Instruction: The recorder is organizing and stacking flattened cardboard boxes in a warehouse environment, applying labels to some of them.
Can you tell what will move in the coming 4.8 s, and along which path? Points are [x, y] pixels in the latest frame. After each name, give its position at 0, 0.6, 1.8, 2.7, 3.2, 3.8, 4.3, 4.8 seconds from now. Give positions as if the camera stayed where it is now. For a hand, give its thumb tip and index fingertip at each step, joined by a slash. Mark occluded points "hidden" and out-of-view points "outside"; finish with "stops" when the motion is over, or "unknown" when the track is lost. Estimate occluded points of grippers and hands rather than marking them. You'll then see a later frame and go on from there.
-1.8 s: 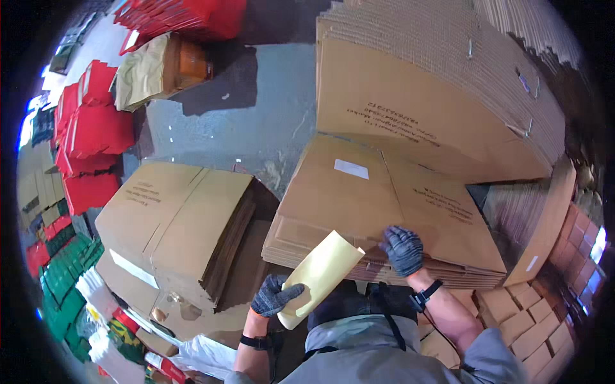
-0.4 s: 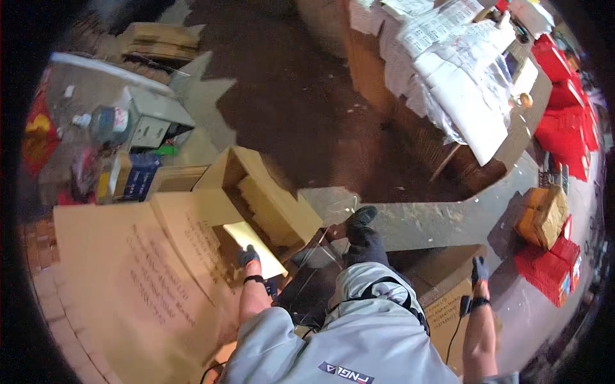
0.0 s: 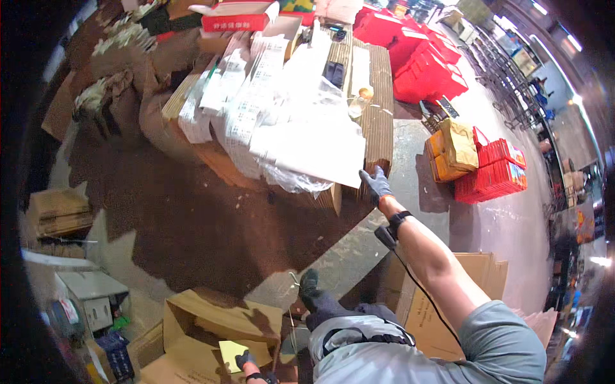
label sheet with yellow backing: [312, 154] [335, 149] [449, 304] [430, 297] [432, 286] [415, 264] [407, 210] [396, 219]
white adhesive label: hidden hidden hidden [462, 292] [474, 305] [435, 275] [392, 278] [393, 274]
left hand: [243, 348]/[241, 350] [276, 275]/[272, 269] [477, 299]/[477, 296] [462, 295]/[460, 293] [456, 282]/[460, 279] [435, 267]/[431, 266] [420, 241]/[424, 230] [415, 240]/[421, 230]
right hand: [362, 171]/[376, 167] [372, 168]/[375, 166] [483, 297]/[477, 294] [465, 293]/[461, 292] [466, 312]/[470, 311] [438, 283]/[437, 284] [393, 282]/[390, 286] [395, 279]/[392, 286]

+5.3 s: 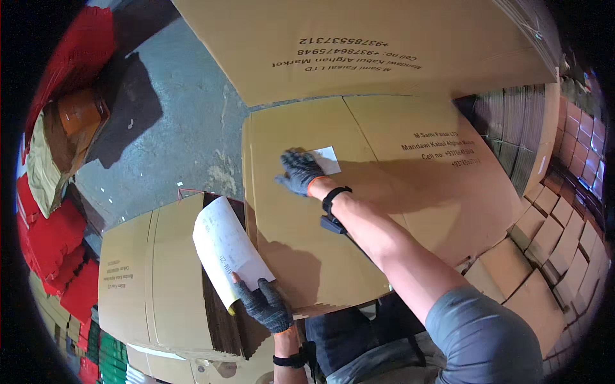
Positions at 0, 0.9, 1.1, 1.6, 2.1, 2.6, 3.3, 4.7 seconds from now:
label sheet with yellow backing: [229, 250] [225, 269] [254, 269] [329, 283] [319, 279] [234, 259] [231, 264] [216, 289]
white adhesive label: [321, 161] [310, 146] hidden hidden hidden hidden hidden hidden
white adhesive label: hidden hidden [293, 361] [320, 349] [336, 362] [304, 178] [296, 175] [306, 174]
flattened cardboard box: [370, 197] [369, 147] [383, 78] [370, 53] stops
left hand: [259, 287]/[233, 278] [225, 299]/[210, 286] [264, 315]/[226, 295] [299, 310]/[285, 300] [258, 301]/[275, 296] [250, 308]/[236, 304] [247, 316]/[236, 308] [217, 324]/[207, 322]
right hand: [279, 180]/[287, 158] [394, 223]/[402, 197] [320, 302]/[299, 279] [318, 295]/[308, 287] [351, 282]/[344, 282] [299, 161]/[306, 151] [298, 170]/[309, 147] [366, 290]/[361, 264]

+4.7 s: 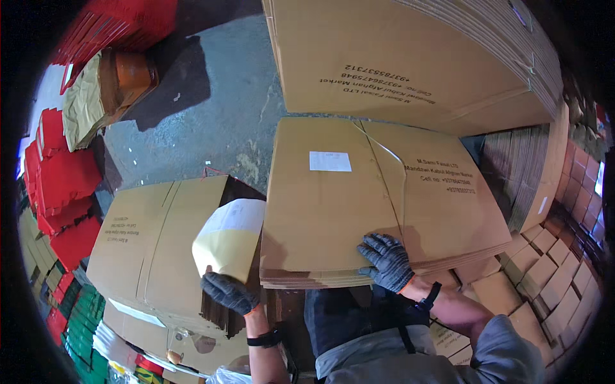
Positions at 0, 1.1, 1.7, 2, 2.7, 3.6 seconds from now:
label sheet with yellow backing: [229, 240] [322, 239] [331, 264] [314, 214] [309, 285] [329, 283]
white adhesive label: hidden [311, 222] [331, 220] [385, 161] [330, 229] [319, 170]
left hand: [220, 272]/[210, 269] [296, 272]/[288, 253] [300, 245]/[296, 235] [293, 251]/[295, 234] [313, 254]/[314, 249] [312, 313]/[314, 305]
right hand: [363, 273]/[362, 247] [335, 217]/[327, 192] [337, 217]/[339, 213] [393, 165]/[394, 164] [329, 213]/[330, 188] [328, 168]/[337, 164]

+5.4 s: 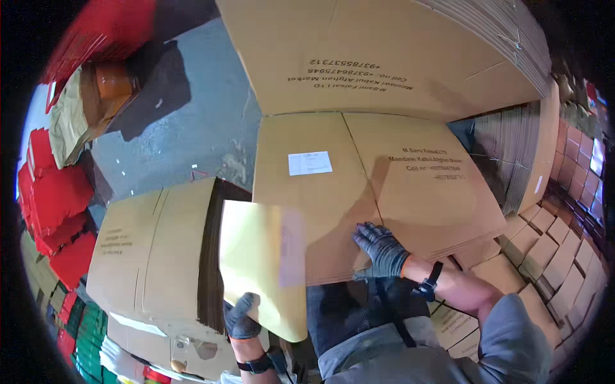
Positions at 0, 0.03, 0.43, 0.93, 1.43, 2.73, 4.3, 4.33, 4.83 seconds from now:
label sheet with yellow backing: [262, 264] [256, 264] [214, 290] [271, 297] [290, 293] [318, 282] [344, 280] [345, 280] [334, 313]
white adhesive label: [291, 248] [282, 244] [221, 280] [281, 312] [309, 292] [305, 160] [307, 164] [305, 163] hidden
flattened cardboard box: [373, 190] [373, 190] [371, 185] [373, 65] stops
flattened cardboard box: hidden hidden hidden [369, 196] [369, 196] [369, 196] [369, 196] [365, 222] [419, 163]
left hand: [255, 300]/[247, 277] [242, 297]/[235, 271] [205, 316]/[208, 304] [244, 314]/[247, 281] [254, 295]/[267, 274] [291, 295]/[294, 296] [319, 293]/[314, 278] [322, 292]/[318, 276] [330, 332]/[325, 326]
right hand: [358, 260]/[358, 226] [357, 271]/[356, 236] [361, 259]/[365, 242] [292, 270]/[259, 223] [324, 254]/[311, 239] [311, 163]/[324, 148] [363, 246]/[358, 234] [363, 244]/[360, 234] [347, 178]/[352, 142]

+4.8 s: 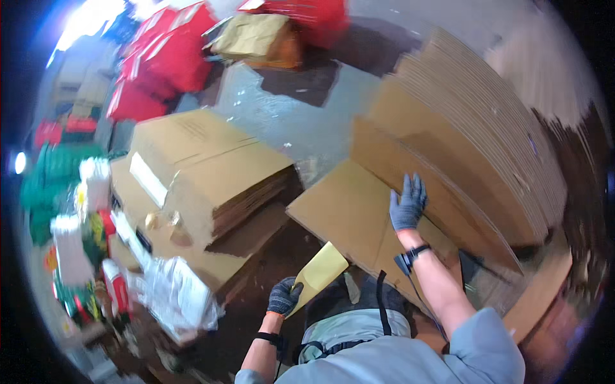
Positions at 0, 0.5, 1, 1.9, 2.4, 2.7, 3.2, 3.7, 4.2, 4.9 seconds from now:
label sheet with yellow backing: [317, 276] [307, 331] [367, 367] hidden hidden hidden hidden hidden hidden hidden
label sheet with yellow backing: hidden [193, 285] [193, 285] [198, 287] [197, 285] [181, 284] [203, 291] [277, 264] [206, 274] [210, 277]
white label sheet: hidden hidden hidden hidden hidden hidden hidden [230, 242] [181, 285] [198, 247]
flattened cardboard box: [432, 192] [440, 171] stops
left hand: [302, 286]/[302, 282] [306, 345]/[306, 347] [364, 369]/[370, 370] [214, 310]/[202, 311] [216, 288]/[202, 286] [206, 294]/[191, 296] [198, 303]/[201, 299] [253, 286]/[252, 274] [193, 296]/[204, 294] [202, 289]/[204, 292]
right hand: [394, 193]/[409, 175] [332, 229]/[333, 209] [212, 225]/[214, 210] [209, 252]/[216, 236] [196, 261]/[196, 253] [188, 265]/[188, 260] [239, 251]/[246, 234] [304, 236]/[330, 193] [237, 238]/[239, 235] [222, 260]/[229, 243]

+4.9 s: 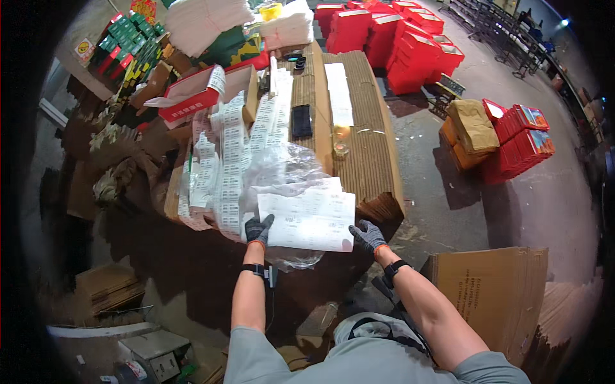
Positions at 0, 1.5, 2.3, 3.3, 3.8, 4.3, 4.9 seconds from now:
label sheet with yellow backing: [307, 223] [434, 301] [438, 314] [449, 308] [439, 313] [446, 304] [443, 304]
white adhesive label: hidden hidden hidden [505, 299] [498, 307] [493, 333] [498, 327]
left hand: [272, 218]/[264, 220] [492, 314]/[493, 309] [492, 317]/[491, 314] [502, 296]/[497, 300] [497, 312]/[494, 309] [487, 295]/[494, 278] [481, 302]/[484, 302]
right hand: [350, 228]/[362, 222] [497, 312]/[494, 306] [500, 314]/[496, 313] [502, 309]/[507, 304] [500, 308]/[501, 303] [494, 346]/[491, 344] [501, 340]/[498, 338]

